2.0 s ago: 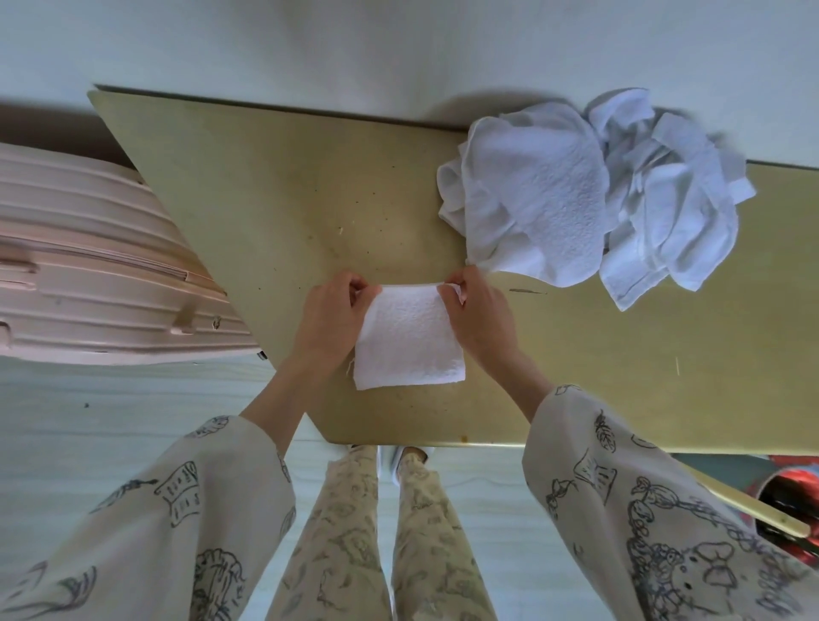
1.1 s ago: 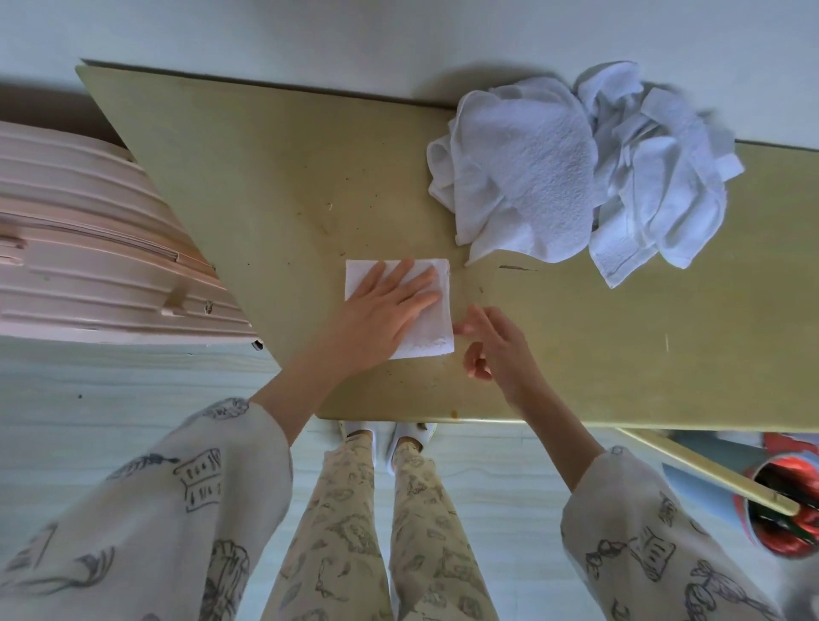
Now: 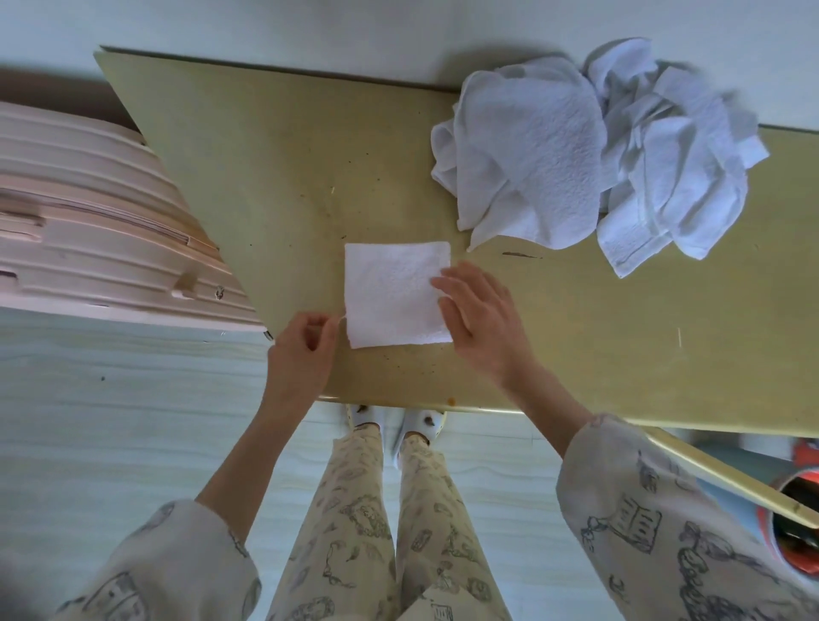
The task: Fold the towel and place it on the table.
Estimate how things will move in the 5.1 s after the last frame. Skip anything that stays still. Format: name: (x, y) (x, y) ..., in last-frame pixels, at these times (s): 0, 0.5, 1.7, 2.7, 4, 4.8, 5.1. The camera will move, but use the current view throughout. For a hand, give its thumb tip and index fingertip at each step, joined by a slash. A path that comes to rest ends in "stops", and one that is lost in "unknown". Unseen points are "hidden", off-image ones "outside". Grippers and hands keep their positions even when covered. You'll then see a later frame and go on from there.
white towel: (398, 294) (398, 294) (397, 297) (391, 335) hidden hidden hidden
left hand: (333, 317)/(333, 322) (345, 311)/(347, 330) (383, 304)/(374, 261) (373, 288)/(374, 273) unknown
right hand: (446, 294)/(438, 280) (399, 290)/(391, 245) (406, 290)/(408, 249) (391, 296)/(402, 257) unknown

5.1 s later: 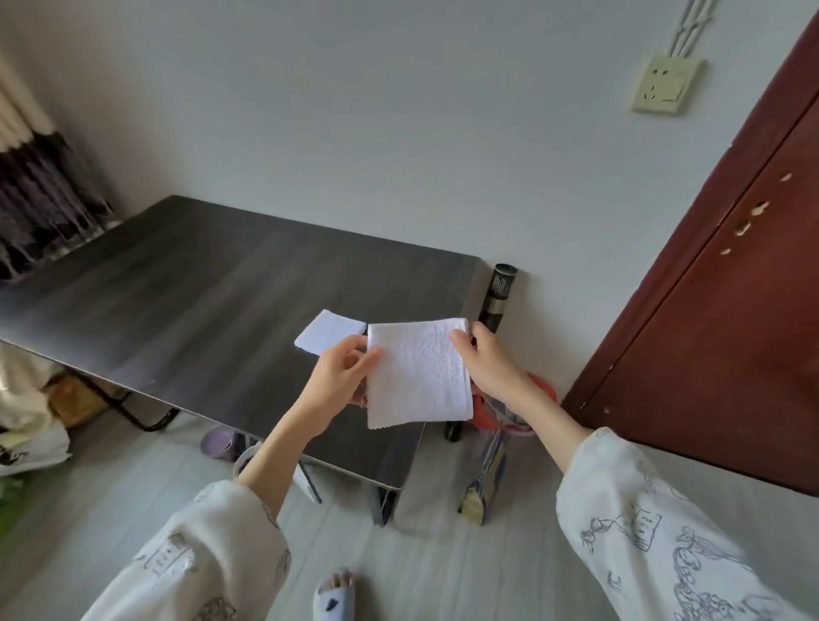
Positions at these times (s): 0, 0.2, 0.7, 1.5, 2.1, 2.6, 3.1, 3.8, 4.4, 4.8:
white towel: (418, 373) (396, 360) (389, 349) (397, 345) hidden hidden hidden hidden hidden hidden
left hand: (379, 345)/(382, 352) (366, 336)/(371, 343) (372, 330)/(377, 336) (380, 334)/(385, 329) outside unknown
right hand: (451, 327)/(450, 341) (428, 331)/(430, 347) (414, 343)/(417, 344) (443, 374)/(447, 377) outside unknown

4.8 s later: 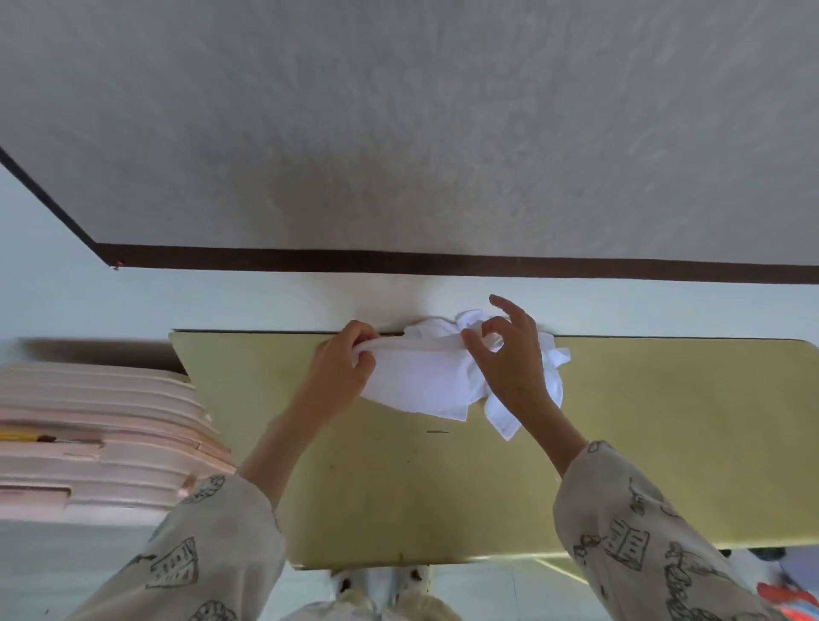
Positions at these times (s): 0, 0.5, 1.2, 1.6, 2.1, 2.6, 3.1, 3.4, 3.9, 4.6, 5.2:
white towel with small label: (420, 373) (385, 385) (393, 415) (398, 495) stops
left hand: (364, 347)/(374, 337) (318, 345)/(325, 328) (315, 397)/(307, 400) (322, 493)/(321, 501) (340, 456)/(341, 460) (339, 444)/(339, 448) (340, 443)/(338, 447) (320, 450)/(310, 449) (382, 485)/(385, 456) (325, 472)/(308, 467) (343, 475)/(332, 480)
right hand: (466, 330)/(473, 342) (462, 357)/(457, 343) (472, 390)/(473, 413) (466, 489)/(464, 501) (470, 465)/(470, 469) (467, 454)/(467, 459) (465, 452)/(469, 457) (476, 447)/(484, 447) (420, 488)/(431, 459) (400, 480)/(407, 451) (384, 487)/(397, 454)

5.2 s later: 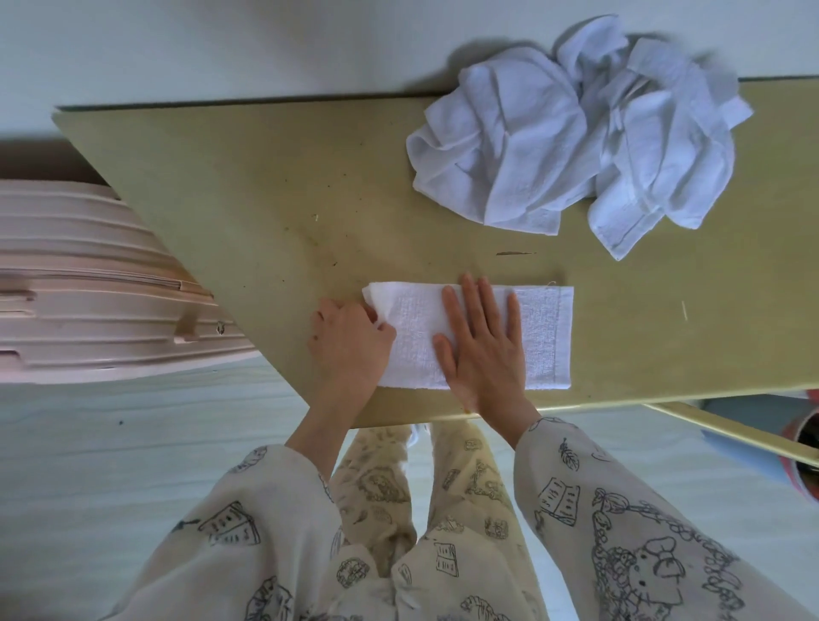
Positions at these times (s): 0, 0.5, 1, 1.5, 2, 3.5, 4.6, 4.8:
white towel with small label: (463, 335) (464, 335) (490, 317) (509, 318) stops
left hand: (380, 320)/(365, 326) (385, 318)/(379, 315) (440, 275)/(438, 271) (535, 306)/(531, 294) (525, 330)/(538, 312) (480, 349)/(494, 324) (474, 353)/(475, 310) (476, 351)/(479, 307)
right hand: (439, 331)/(452, 287) (438, 331)/(452, 288) (541, 305)/(529, 287) (559, 335)/(545, 337) (558, 334)/(545, 345) (554, 324)/(557, 339) (517, 329)/(523, 289) (517, 329)/(523, 289)

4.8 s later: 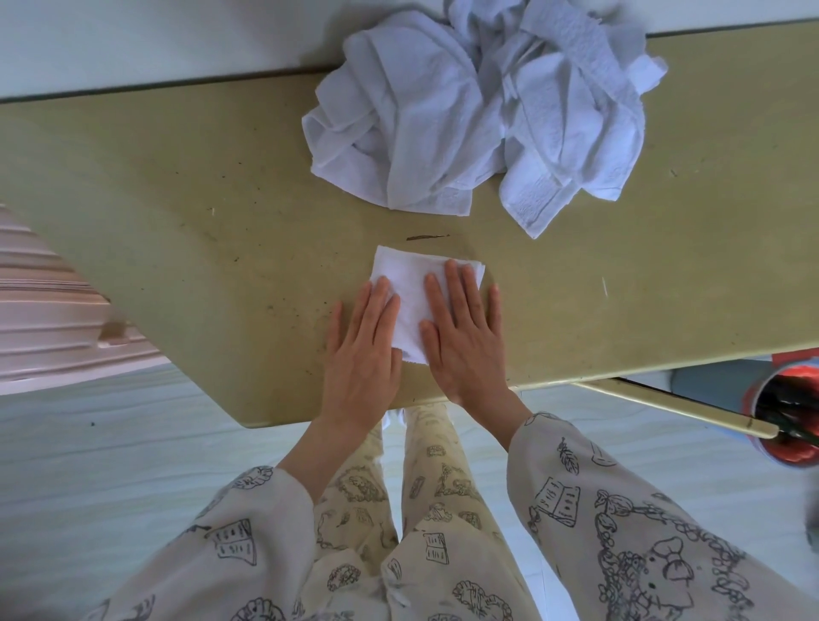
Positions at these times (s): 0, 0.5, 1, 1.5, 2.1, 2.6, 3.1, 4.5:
white towel with small label: (421, 306) (422, 304) (418, 309) (418, 312) (415, 313) (413, 313) (419, 325) outside
left hand: (386, 342)/(390, 296) (379, 321)/(390, 271) (385, 299)/(366, 235) (378, 277)/(371, 261) (386, 269)/(371, 251) (392, 350)/(390, 283) (377, 317)/(370, 301) outside
right hand: (429, 317)/(437, 274) (427, 316)/(435, 274) (424, 318)/(434, 275) (424, 320)/(427, 275) (424, 320)/(426, 274) (423, 320)/(428, 273) (462, 313)/(479, 297) outside

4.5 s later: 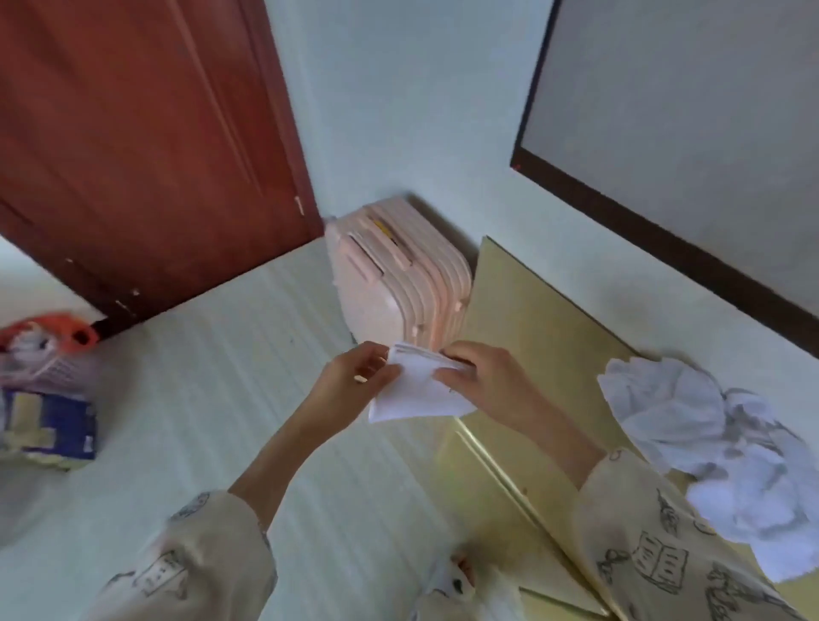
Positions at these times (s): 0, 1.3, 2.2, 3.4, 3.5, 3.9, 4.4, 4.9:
white towel with small label: (420, 384) outside outside outside outside outside outside hidden
left hand: (397, 369)/(397, 368) outside outside outside outside outside outside outside
right hand: (434, 369)/(437, 367) outside outside outside outside outside outside outside

